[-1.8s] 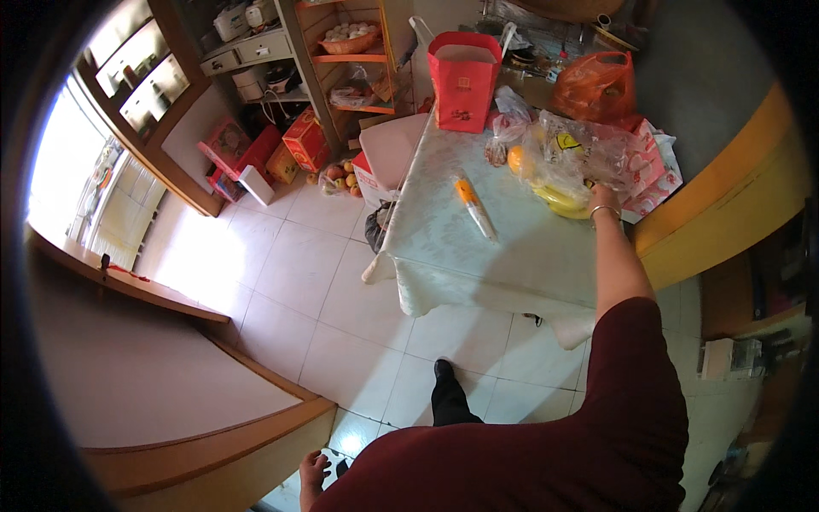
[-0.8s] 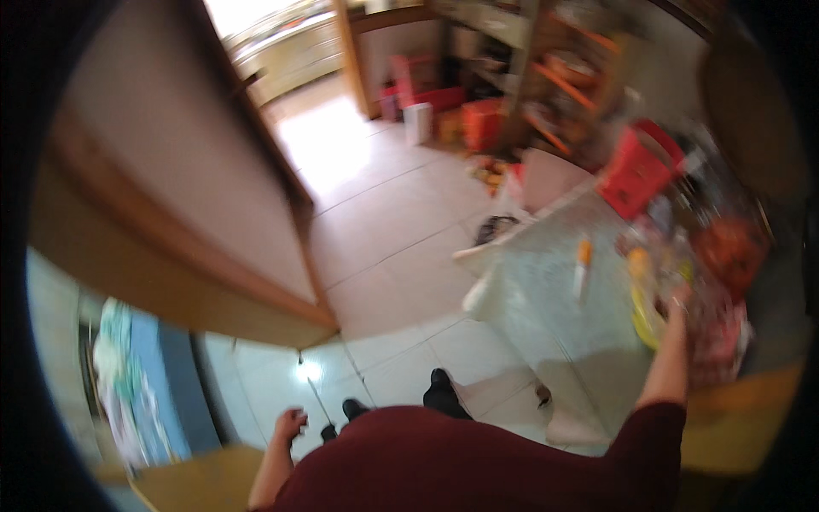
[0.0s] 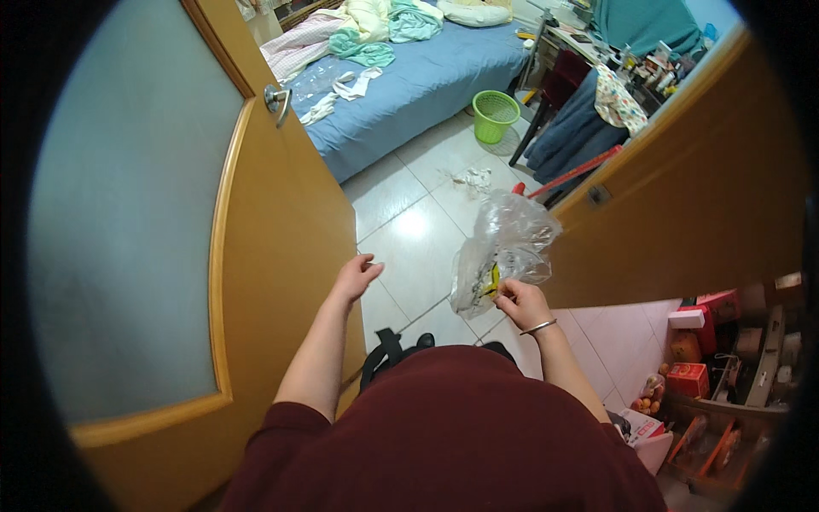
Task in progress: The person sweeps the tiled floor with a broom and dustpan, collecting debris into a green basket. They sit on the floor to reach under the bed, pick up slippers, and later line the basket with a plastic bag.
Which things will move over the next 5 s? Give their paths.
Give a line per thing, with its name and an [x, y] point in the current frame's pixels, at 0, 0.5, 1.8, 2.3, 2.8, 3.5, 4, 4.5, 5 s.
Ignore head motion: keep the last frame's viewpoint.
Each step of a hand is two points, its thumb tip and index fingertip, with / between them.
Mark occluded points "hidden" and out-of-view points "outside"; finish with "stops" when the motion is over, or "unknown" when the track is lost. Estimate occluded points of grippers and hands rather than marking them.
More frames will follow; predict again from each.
clear plastic bag with yellow smiley: [504, 250] [436, 136] [471, 61] [477, 56] [471, 61] [472, 56] [469, 54] [460, 55] [457, 101]
wooden door with frosted glass panel: [224, 256] [224, 256] [224, 256] [229, 199] [218, 165] [200, 176] [217, 196] [212, 193] [399, 4]
left hand: [383, 269]/[374, 256] [424, 149]/[401, 125] [467, 45]/[473, 47] [486, 38]/[492, 43] [494, 43]/[500, 50] [492, 42]/[498, 47] [487, 42]/[492, 46] [475, 46]/[480, 51] [475, 82]/[476, 88]
right hand: [492, 300]/[498, 296] [439, 174]/[444, 172] [340, 170]/[339, 177] [338, 105]/[337, 113] [295, 102]/[287, 111] [220, 112]/[224, 116] [217, 126]/[214, 129] [226, 141]/[222, 144] [431, 124]/[429, 139]

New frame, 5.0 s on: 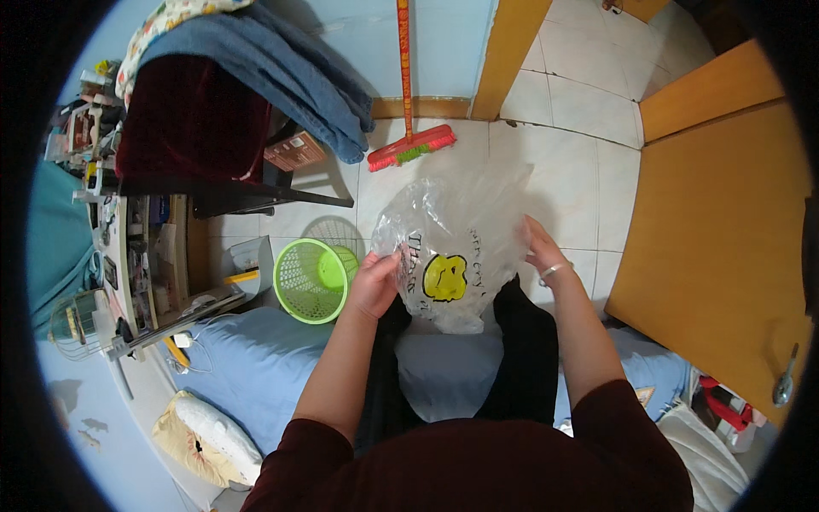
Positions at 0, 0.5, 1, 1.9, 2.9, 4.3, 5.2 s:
clear plastic bag with yellow smiley: [450, 246] [485, 250] [435, 322] [440, 313] [448, 313] [309, 299] [321, 280]
left hand: [397, 253]/[404, 241] [359, 271]/[361, 264] [427, 297]/[402, 274] [386, 308]/[371, 287] [363, 306]/[369, 305] [274, 337]/[279, 335] [310, 304]/[312, 301]
right hand: [527, 225]/[525, 220] [543, 240]/[549, 228] [443, 304]/[443, 302] [481, 289]/[473, 292] [535, 282]/[532, 267] [364, 264]/[362, 261] [327, 283]/[324, 279]

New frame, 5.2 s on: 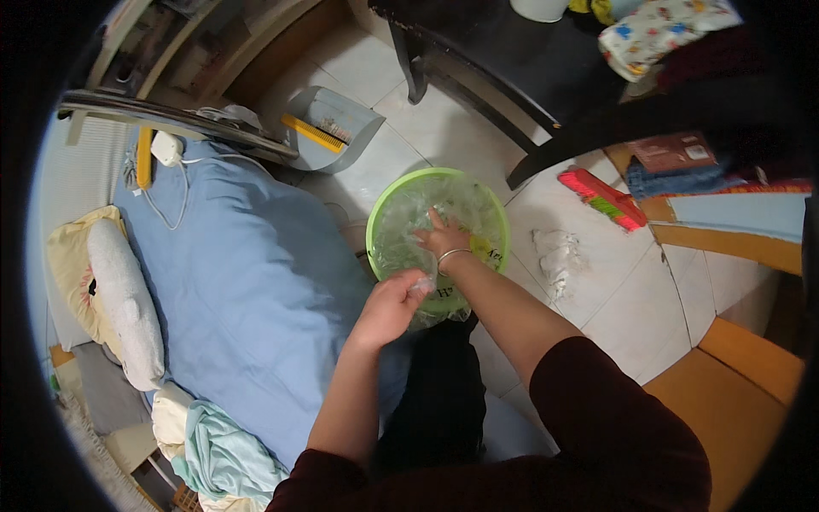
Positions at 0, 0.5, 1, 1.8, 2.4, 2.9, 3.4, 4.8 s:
clear plastic bag with yellow smiley: [438, 250] [429, 245] [433, 222] [455, 242] [456, 229] [365, 156] [361, 157] [464, 249]
left hand: [423, 286]/[426, 281] [363, 231]/[358, 232] [340, 189]/[348, 195] [395, 233]/[392, 203] [400, 214]/[403, 205] [313, 173]/[311, 163] [320, 173]/[319, 158] [452, 336]/[476, 331]
right hand: [424, 247]/[421, 237] [468, 207]/[469, 208] [515, 163]/[512, 175] [501, 237]/[507, 203] [476, 303]/[478, 302] [472, 245]/[471, 232] [463, 242]/[466, 243] [488, 305]/[484, 285]

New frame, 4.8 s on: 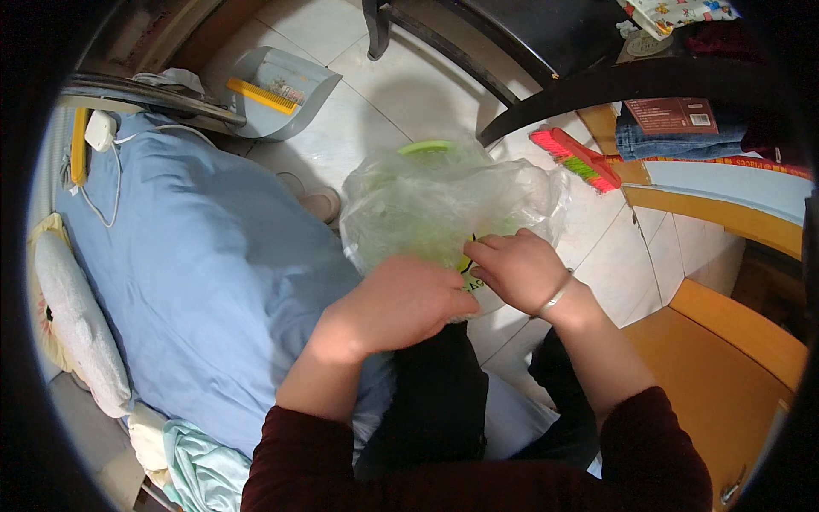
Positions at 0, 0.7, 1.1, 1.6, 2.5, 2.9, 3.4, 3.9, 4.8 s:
clear plastic bag with yellow smiley: [448, 215] [443, 215] [430, 233] [439, 236] [441, 214] [449, 241] [443, 227] [443, 204] [456, 222]
green plastic mesh basket: [438, 211] [438, 211] [438, 211] [438, 211] [438, 211] [451, 232] [443, 219] [443, 198] [457, 216]
left hand: [447, 321]/[474, 312] [429, 258]/[427, 227] [390, 211]/[373, 185] [374, 205]/[374, 200] [353, 202]/[349, 186] [390, 279]/[388, 277] [376, 289]/[381, 281] [381, 281]/[390, 269] [389, 218]/[387, 203]
right hand: [479, 278]/[472, 255] [426, 232]/[433, 220] [436, 242]/[434, 236] [506, 178]/[506, 169] [516, 217]/[512, 200] [492, 305]/[486, 294] [483, 297]/[476, 283] [494, 271]/[486, 253] [534, 207]/[532, 203]

